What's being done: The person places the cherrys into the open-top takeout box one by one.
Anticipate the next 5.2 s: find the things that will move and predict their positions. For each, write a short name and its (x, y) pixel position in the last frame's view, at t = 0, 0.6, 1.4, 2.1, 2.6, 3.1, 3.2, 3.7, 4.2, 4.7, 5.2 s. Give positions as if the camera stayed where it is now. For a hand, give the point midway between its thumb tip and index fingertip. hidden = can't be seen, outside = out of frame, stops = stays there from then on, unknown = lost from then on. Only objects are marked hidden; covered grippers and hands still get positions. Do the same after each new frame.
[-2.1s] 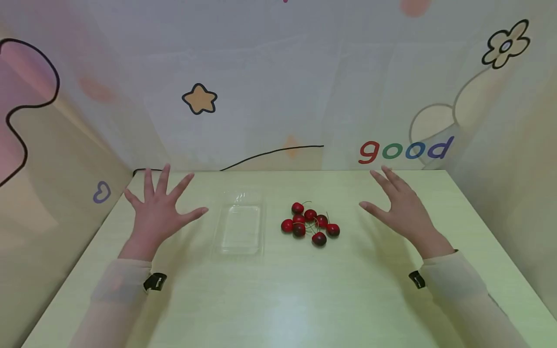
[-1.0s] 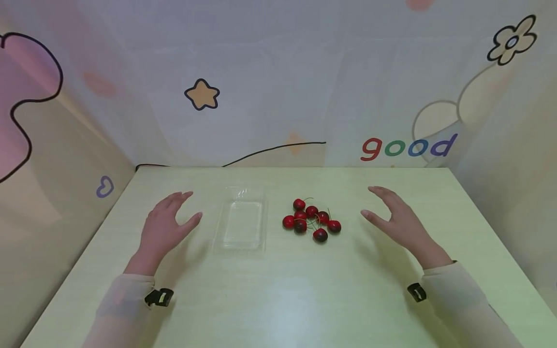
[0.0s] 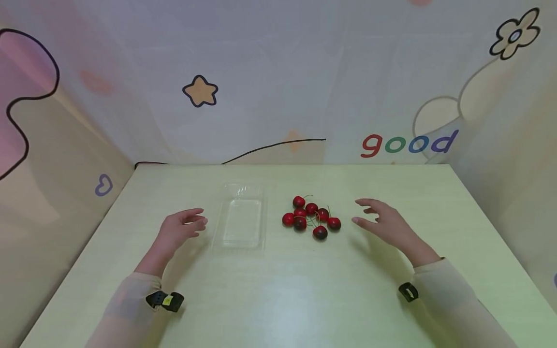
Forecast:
red cherry with stem: (334, 224) (334, 224) (334, 224) (333, 222) (334, 223) (335, 217) (335, 215) (330, 206) (326, 193) (316, 184) (301, 182)
left hand: (213, 213) (219, 218) (221, 220) (222, 221) (222, 221) (222, 221) (223, 220) (223, 220) (222, 221) (223, 222) (224, 225)
right hand: (352, 208) (342, 215) (335, 217) (331, 219) (331, 220) (333, 217) (333, 215) (328, 206) (324, 194) (314, 186) (300, 184)

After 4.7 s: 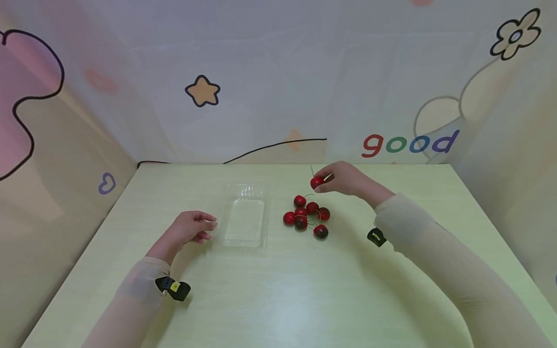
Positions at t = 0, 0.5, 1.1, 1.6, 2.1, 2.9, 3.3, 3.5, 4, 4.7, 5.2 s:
red cherry with stem: (317, 183) (301, 181) (276, 181) (257, 183) (244, 189) (240, 197) (237, 202) (236, 203) (235, 206) stops
right hand: (315, 186) (301, 183) (278, 183) (259, 187) (248, 192) (246, 199) (244, 203) (243, 204) stops

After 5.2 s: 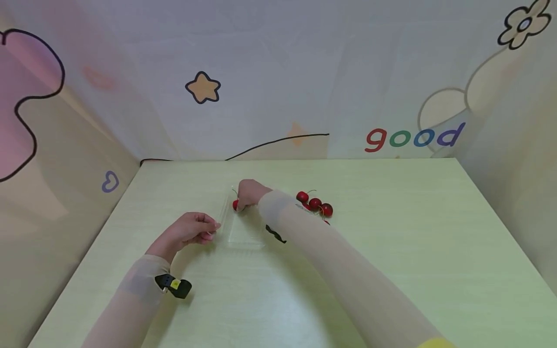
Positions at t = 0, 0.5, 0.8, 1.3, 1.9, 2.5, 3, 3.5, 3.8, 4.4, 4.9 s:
right hand: (246, 205) (248, 204) (246, 197) (246, 192) (260, 193) (284, 197) (306, 204) (319, 215) (323, 219) stops

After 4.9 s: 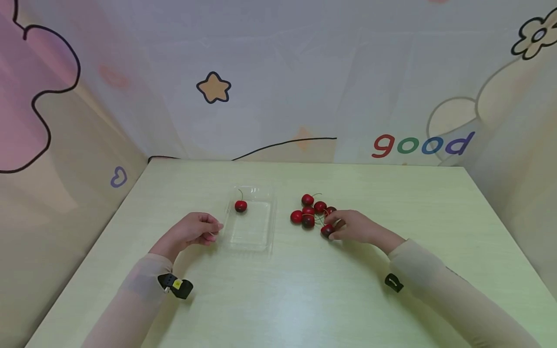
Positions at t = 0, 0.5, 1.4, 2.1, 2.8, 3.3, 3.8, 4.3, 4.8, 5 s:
dark red cherry with stem: (327, 231) (328, 231) (329, 231) (330, 224) (318, 214) (300, 205) (287, 198) (274, 195) (262, 194) (260, 194)
right hand: (326, 226) (326, 229) (327, 229) (328, 223) (317, 214) (302, 206) (290, 198) (277, 196) (266, 195) (265, 195)

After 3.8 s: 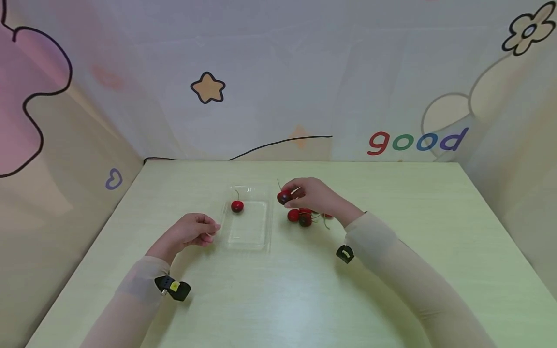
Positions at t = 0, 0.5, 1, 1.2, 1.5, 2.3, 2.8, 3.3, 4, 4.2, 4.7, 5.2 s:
dark red cherry with stem: (284, 197) (270, 195) (258, 193) (257, 194) (255, 196) (255, 200) (254, 202) (255, 204) (254, 206) (255, 207) (260, 209) (260, 209)
right hand: (286, 197) (274, 195) (262, 194) (262, 194) (260, 197) (260, 201) (259, 201) (260, 203) stops

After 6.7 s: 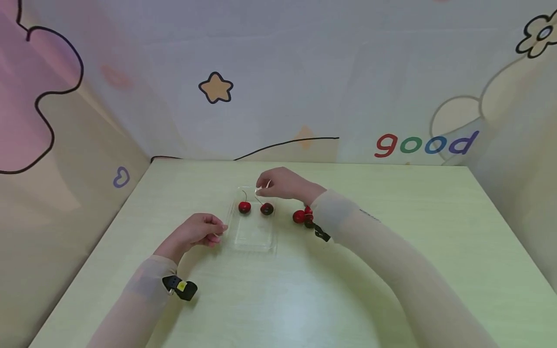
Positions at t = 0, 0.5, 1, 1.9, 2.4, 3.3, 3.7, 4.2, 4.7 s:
right hand: (263, 191) (281, 189) (301, 195) (329, 204) (331, 209) (332, 211) (333, 211) stops

